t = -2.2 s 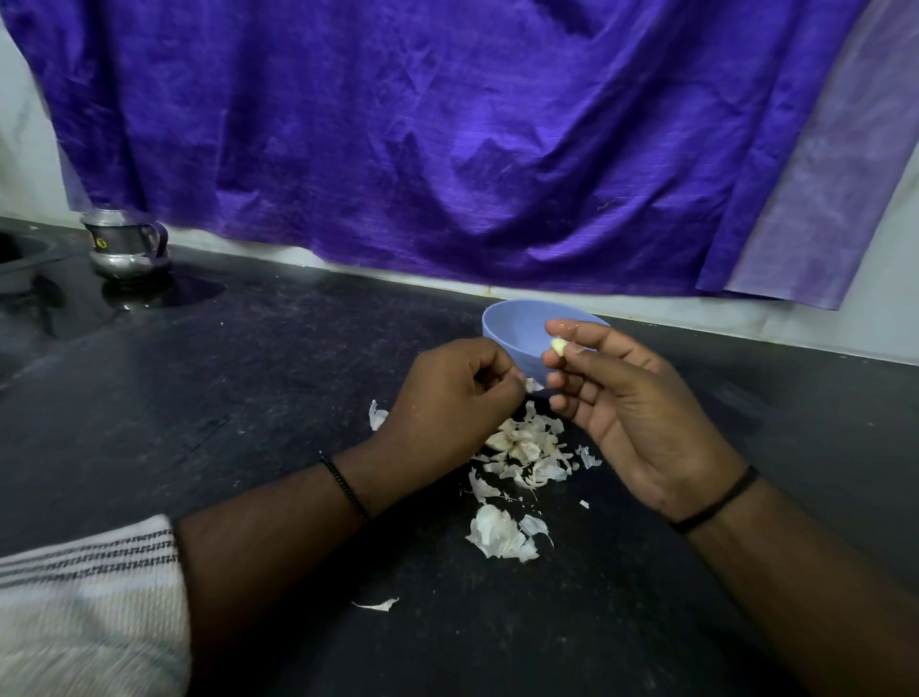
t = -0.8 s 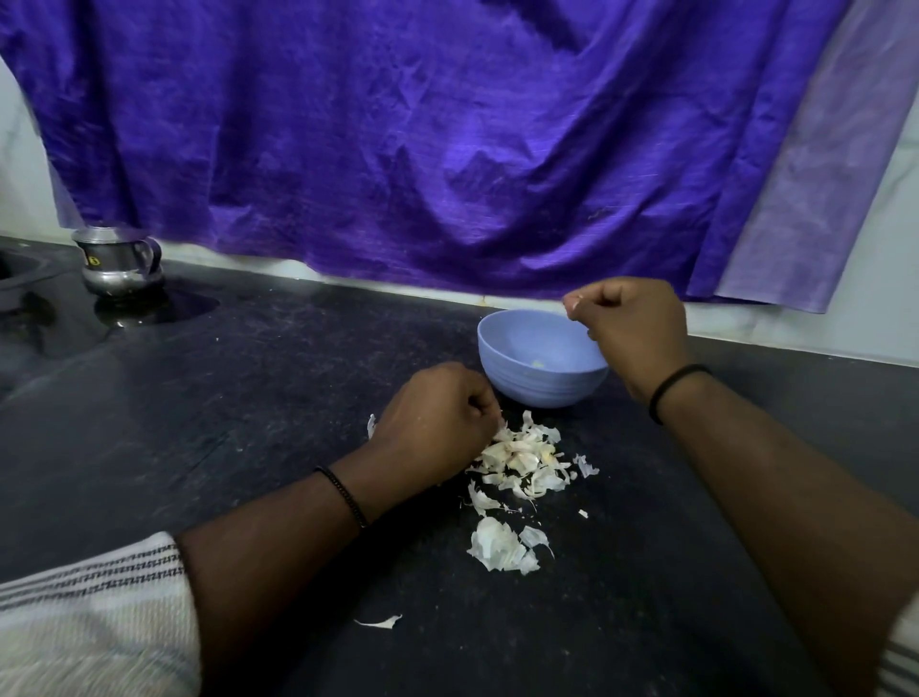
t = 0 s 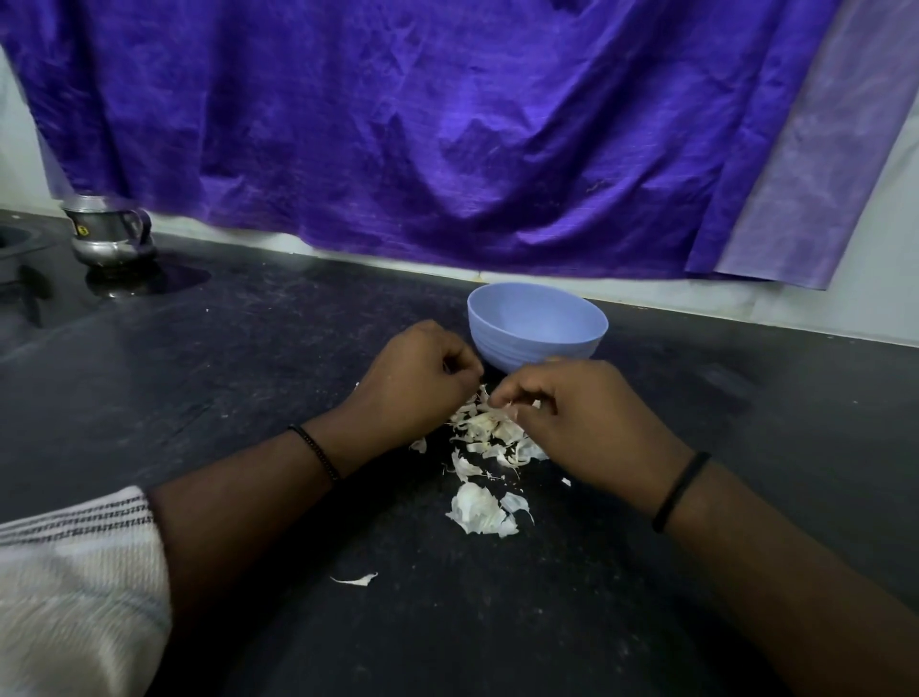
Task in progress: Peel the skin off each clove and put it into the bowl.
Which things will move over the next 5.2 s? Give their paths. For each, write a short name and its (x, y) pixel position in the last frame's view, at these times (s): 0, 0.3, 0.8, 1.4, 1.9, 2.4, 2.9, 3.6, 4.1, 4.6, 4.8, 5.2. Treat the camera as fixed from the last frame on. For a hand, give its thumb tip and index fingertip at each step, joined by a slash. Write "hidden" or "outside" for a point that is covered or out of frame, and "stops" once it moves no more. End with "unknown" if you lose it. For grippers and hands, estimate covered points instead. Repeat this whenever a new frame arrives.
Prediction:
small garlic clove: hidden hidden (487, 457) (487, 460) (516, 381) (517, 361) (512, 373) (512, 370) (518, 365) (509, 359) stops
left hand: (471, 371)/(477, 378) (461, 346)/(452, 381) (473, 351)/(471, 372) (452, 348)/(470, 337) (494, 326)/(492, 353) (518, 373)/(510, 377) (507, 376)/(489, 402) (504, 365)/(496, 392) (500, 361)/(501, 380) (498, 354)/(505, 377) (502, 351)/(502, 374) (493, 359)/(500, 376)
right hand: (504, 408)/(490, 406) (488, 429)/(476, 409) (482, 428)/(486, 411) (478, 447)/(490, 430) (509, 384)/(518, 375) (523, 358)/(524, 355) (515, 357)/(530, 388) (516, 342)/(519, 391) (523, 347)/(534, 394) (512, 344)/(527, 389) (510, 343)/(522, 388) (510, 348)/(518, 377)

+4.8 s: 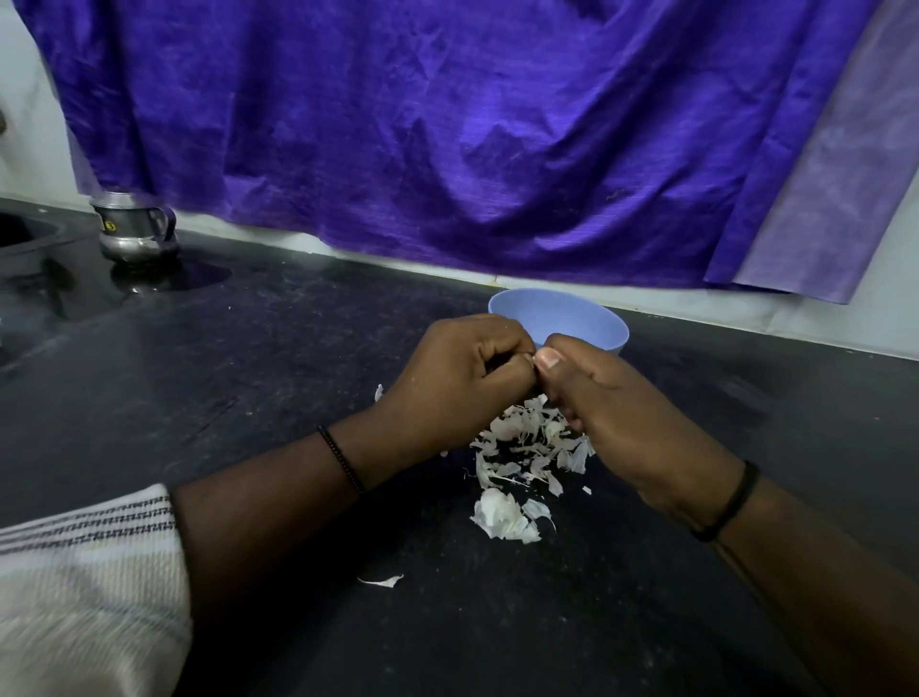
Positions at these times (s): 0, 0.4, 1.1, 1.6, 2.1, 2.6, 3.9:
small garlic clove: (534, 359) (535, 362) (553, 367) (534, 361) (539, 366) (530, 367) (529, 385)
left hand: (526, 358)/(527, 380) (518, 365)/(525, 383) (532, 362)/(542, 365) (523, 367)/(526, 362) (529, 365)/(532, 369) (518, 358)/(524, 377) (520, 362)/(514, 385)
right hand: (536, 350)/(548, 396) (537, 355)/(542, 384) (544, 381)/(553, 367) (535, 373)/(540, 364) (539, 376)/(547, 368) (530, 381)/(538, 370) (535, 390)/(537, 387)

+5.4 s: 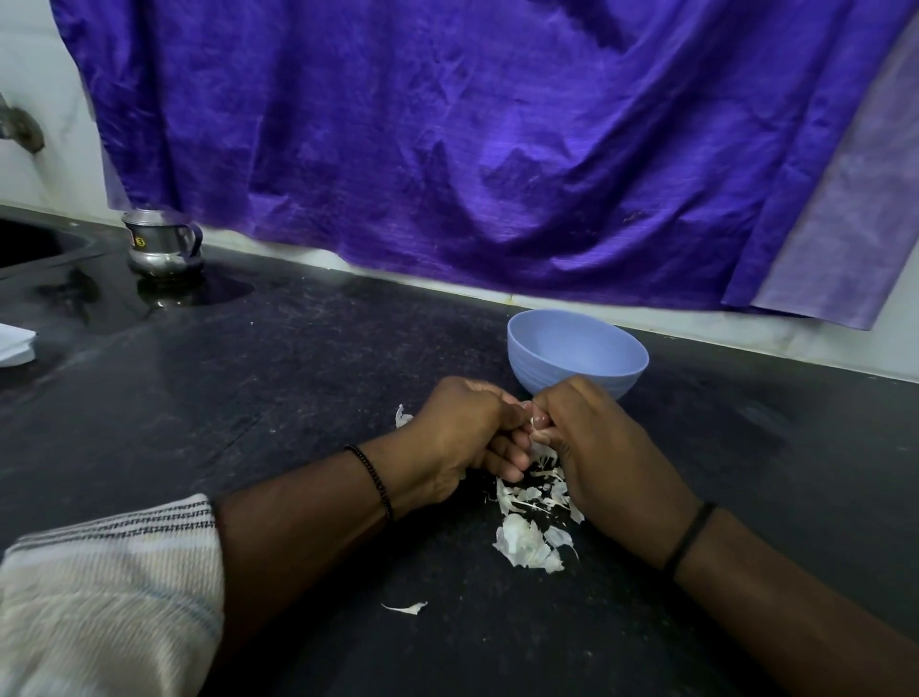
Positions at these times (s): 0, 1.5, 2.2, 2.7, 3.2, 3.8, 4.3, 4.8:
small garlic clove: (530, 421) (554, 389) (550, 395) (553, 385) (555, 391) (551, 408) (552, 402) (547, 381)
left hand: (522, 414)/(529, 428) (542, 397)/(544, 400) (536, 392)/(538, 393) (542, 395)/(545, 385) (542, 396)/(553, 398) (548, 407)/(553, 432) (542, 404)/(551, 428) (539, 390)/(555, 409)
right hand: (546, 430)/(535, 421) (563, 396)/(558, 376) (557, 400)/(557, 391) (555, 398)/(555, 389) (556, 393)/(571, 388) (560, 396)/(563, 404) (571, 401)/(557, 400) (571, 377)/(565, 384)

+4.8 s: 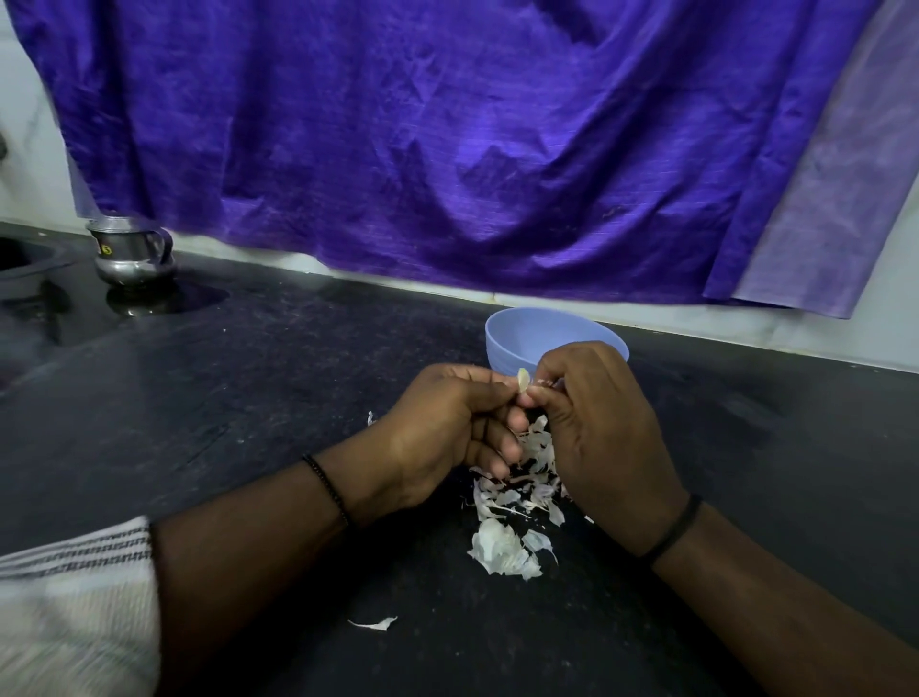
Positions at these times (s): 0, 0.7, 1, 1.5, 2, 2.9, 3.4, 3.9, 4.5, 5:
left hand: (516, 389)/(531, 408) (512, 377)/(526, 393) (513, 385)/(525, 402) (517, 392)/(519, 411) (521, 388)/(524, 386) (516, 377)/(528, 390) (506, 372)/(522, 381) (507, 376)/(519, 379) (503, 371)/(519, 377) (511, 385)/(522, 394)
right hand: (546, 375)/(540, 383) (553, 381)/(546, 373) (545, 387)/(542, 385) (545, 392)/(548, 402) (550, 390)/(549, 392) (551, 380)/(550, 389) (559, 396)/(558, 405) (531, 390)/(538, 378) (543, 404)/(544, 397) (542, 387)/(533, 386)

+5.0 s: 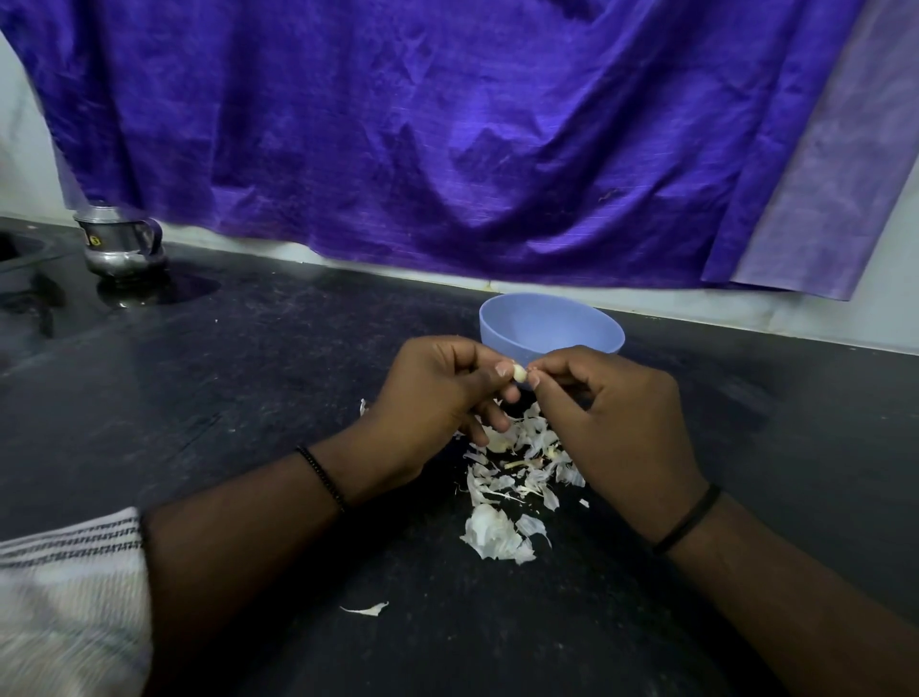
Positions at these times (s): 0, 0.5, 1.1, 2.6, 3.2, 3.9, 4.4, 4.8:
left hand: (505, 370)/(515, 379) (506, 383)/(513, 396) (502, 380)/(512, 392) (516, 379)/(525, 384) (505, 369)/(520, 360) (507, 376)/(513, 372) (502, 372)/(507, 381) (499, 377)/(505, 385)
right hand: (535, 371)/(527, 371) (528, 386)/(532, 403) (520, 386)/(518, 393) (536, 376)/(533, 379) (536, 372)/(540, 383) (528, 376)/(526, 361) (524, 383)/(513, 370) (525, 385)/(514, 376)

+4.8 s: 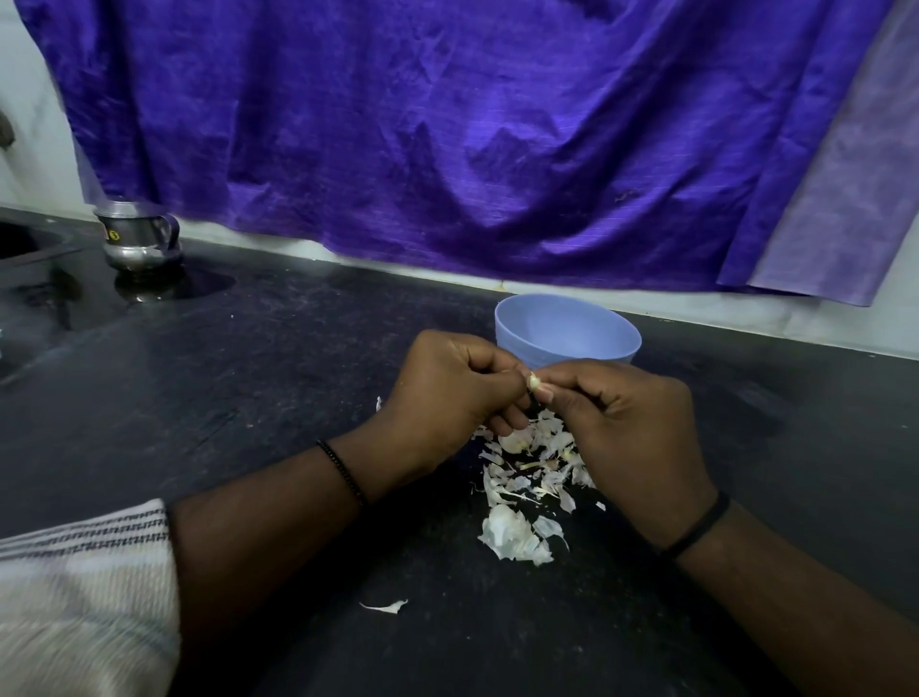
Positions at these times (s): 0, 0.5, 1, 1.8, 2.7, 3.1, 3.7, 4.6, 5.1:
left hand: (517, 378)/(522, 386) (522, 376)/(523, 383) (517, 370)/(523, 380) (529, 356)/(529, 380) (531, 383)/(524, 388) (539, 374)/(538, 391) (532, 385)/(534, 387) (521, 391)/(525, 397) (520, 387)/(518, 396)
right hand: (543, 386)/(532, 377) (537, 379)/(525, 369) (551, 374)/(532, 360) (545, 374)/(543, 365) (535, 386)/(539, 370) (538, 389)/(537, 361) (542, 383)/(539, 352) (533, 395)/(532, 387) (538, 390)/(527, 379)

